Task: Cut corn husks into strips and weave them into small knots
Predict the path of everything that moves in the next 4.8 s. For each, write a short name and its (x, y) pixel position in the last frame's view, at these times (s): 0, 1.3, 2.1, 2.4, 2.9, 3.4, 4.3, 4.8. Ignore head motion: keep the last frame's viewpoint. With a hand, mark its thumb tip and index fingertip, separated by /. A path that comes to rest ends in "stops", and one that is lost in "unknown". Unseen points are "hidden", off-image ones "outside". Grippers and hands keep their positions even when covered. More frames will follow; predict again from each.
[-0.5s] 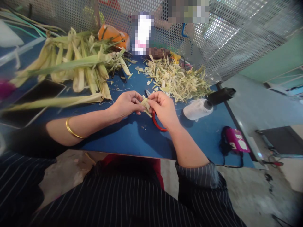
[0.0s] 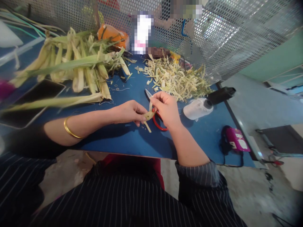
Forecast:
woven corn husk strips: (149, 115) (145, 106) (140, 95) (142, 94) (142, 96) (143, 97) (147, 115) (146, 106)
left hand: (149, 120)/(146, 123) (151, 110)/(144, 116) (145, 101)/(138, 102) (146, 97)/(143, 97) (145, 98)/(143, 97) (146, 99)/(141, 103) (151, 116)/(143, 122) (150, 107)/(147, 111)
right hand: (150, 98)/(152, 102) (154, 94)/(156, 98) (140, 110)/(135, 108) (137, 112)/(138, 113) (146, 100)/(147, 96) (145, 103)/(147, 112) (148, 99)/(154, 107) (160, 90)/(160, 91)

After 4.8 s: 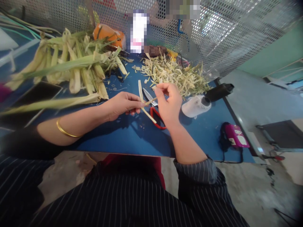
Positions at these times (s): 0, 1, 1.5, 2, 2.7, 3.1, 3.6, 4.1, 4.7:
woven corn husk strips: (143, 105) (143, 104) (140, 93) (140, 95) (140, 97) (139, 97) (142, 108) (142, 111) (142, 104)
left hand: (147, 106)/(145, 110) (148, 104)/(143, 108) (142, 96)/(141, 96) (142, 96)/(141, 95) (143, 98)/(140, 101) (143, 93)/(138, 102) (147, 108)/(142, 112) (147, 112)/(141, 118) (148, 104)/(142, 110)
right hand: (156, 89)/(157, 90) (153, 89)/(152, 94) (137, 108)/(133, 107) (136, 111)/(132, 113) (142, 104)/(146, 113) (153, 87)/(146, 101) (146, 94)/(149, 96) (146, 95)/(149, 103) (147, 94)/(146, 99)

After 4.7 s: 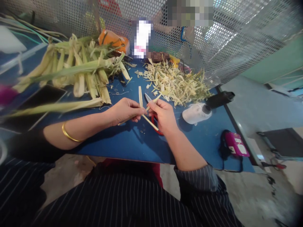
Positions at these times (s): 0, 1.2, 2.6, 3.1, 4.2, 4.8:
woven corn husk strips: (144, 111) (141, 99) (142, 109) (144, 115) (142, 103) (147, 103)
left hand: (149, 111)/(143, 116) (144, 102)/(142, 97) (148, 108)/(144, 112) (146, 117)/(141, 124) (147, 104)/(145, 106) (145, 102)/(142, 101)
right hand: (148, 101)/(148, 106) (138, 112)/(138, 118) (149, 100)/(149, 104) (144, 106)/(146, 102) (155, 98)/(156, 95) (153, 99)/(153, 101)

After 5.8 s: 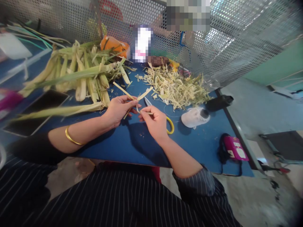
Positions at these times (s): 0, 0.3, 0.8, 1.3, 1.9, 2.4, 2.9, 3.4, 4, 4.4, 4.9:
woven corn husk strips: (137, 102) (139, 103) (142, 108) (143, 106) (142, 114) (141, 112) (141, 108) (140, 109) (142, 108) (137, 103) (144, 111)
left hand: (140, 101)/(138, 100) (141, 103)/(141, 102) (145, 108)/(144, 108) (142, 107)/(143, 104) (148, 111)/(146, 117) (142, 111)/(144, 117) (143, 109)/(146, 109) (146, 111)/(148, 109) (147, 111)/(146, 107) (142, 103)/(141, 100) (145, 115)/(147, 117)
right hand: (142, 111)/(141, 113) (148, 108)/(143, 109) (142, 110)/(141, 115) (146, 108)/(142, 109) (159, 101)/(154, 101) (148, 112)/(145, 113) (146, 112)/(144, 113) (140, 115)/(139, 116) (144, 110)/(145, 111) (144, 112)/(142, 108) (149, 109)/(148, 112)

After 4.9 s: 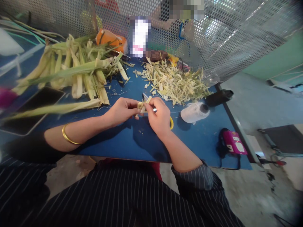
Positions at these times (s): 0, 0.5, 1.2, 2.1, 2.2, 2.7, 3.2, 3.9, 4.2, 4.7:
woven corn husk strips: (143, 107) (142, 105) (140, 101) (140, 101) (141, 101) (140, 104) (142, 109) (145, 119) (146, 116) (143, 112)
left hand: (143, 111)/(145, 113) (145, 109)/(144, 110) (144, 104)/(141, 105) (141, 102)/(139, 102) (141, 102)/(139, 102) (143, 105)/(138, 103) (143, 111)/(141, 109) (145, 123)/(139, 128) (149, 121)/(141, 126) (146, 117)/(141, 121)
right hand: (147, 104)/(147, 108) (144, 104)/(146, 105) (141, 111)/(140, 112) (148, 101)/(149, 103) (147, 102)/(147, 105) (143, 106)/(143, 109) (144, 106)/(144, 103) (145, 104)/(145, 109) (145, 103)/(144, 108) (145, 102)/(145, 107)

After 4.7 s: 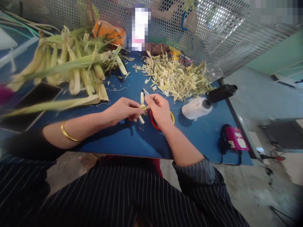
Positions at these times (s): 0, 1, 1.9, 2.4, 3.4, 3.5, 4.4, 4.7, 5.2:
woven corn husk strips: (143, 108) (137, 98) (139, 98) (138, 98) (139, 97) (140, 101) (142, 112) (142, 114) (141, 106)
left hand: (146, 113)/(141, 117) (141, 102)/(139, 104) (144, 103)/(140, 105) (142, 96)/(140, 98) (143, 96)/(141, 100) (144, 97)/(141, 104) (147, 113)/(142, 118) (147, 115)/(142, 120) (146, 103)/(142, 112)
right hand: (146, 97)/(145, 103) (138, 109)/(134, 108) (137, 110)/(137, 111) (136, 114)/(135, 111) (147, 95)/(146, 104) (148, 95)/(147, 101) (144, 101)/(147, 106) (147, 99)/(149, 105) (146, 96)/(147, 102)

